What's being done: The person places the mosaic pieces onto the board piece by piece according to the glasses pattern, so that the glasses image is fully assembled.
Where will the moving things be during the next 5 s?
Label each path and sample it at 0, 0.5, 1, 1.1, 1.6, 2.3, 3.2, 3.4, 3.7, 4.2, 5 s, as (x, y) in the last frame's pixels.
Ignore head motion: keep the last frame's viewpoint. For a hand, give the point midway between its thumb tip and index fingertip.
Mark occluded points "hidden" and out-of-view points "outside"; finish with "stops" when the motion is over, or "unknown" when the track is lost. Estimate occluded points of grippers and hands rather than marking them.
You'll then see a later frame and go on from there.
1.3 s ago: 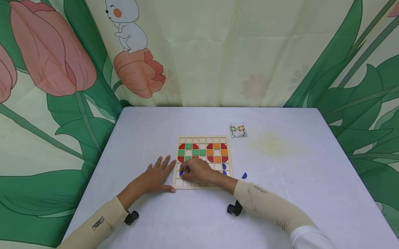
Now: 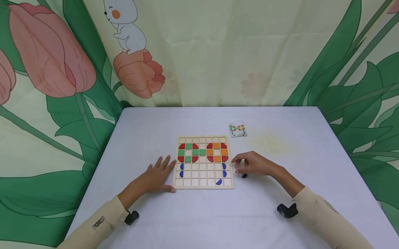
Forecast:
blue semicircle mosaic piece: (244, 176) (244, 177) (245, 179) (246, 179) (246, 179) (247, 178) (222, 171) (216, 171) (209, 171) (196, 176) (187, 181)
right hand: (235, 169) (244, 175) (247, 180) (247, 181) (248, 181) (248, 181) (223, 175) (217, 174) (211, 174) (197, 178) (188, 184)

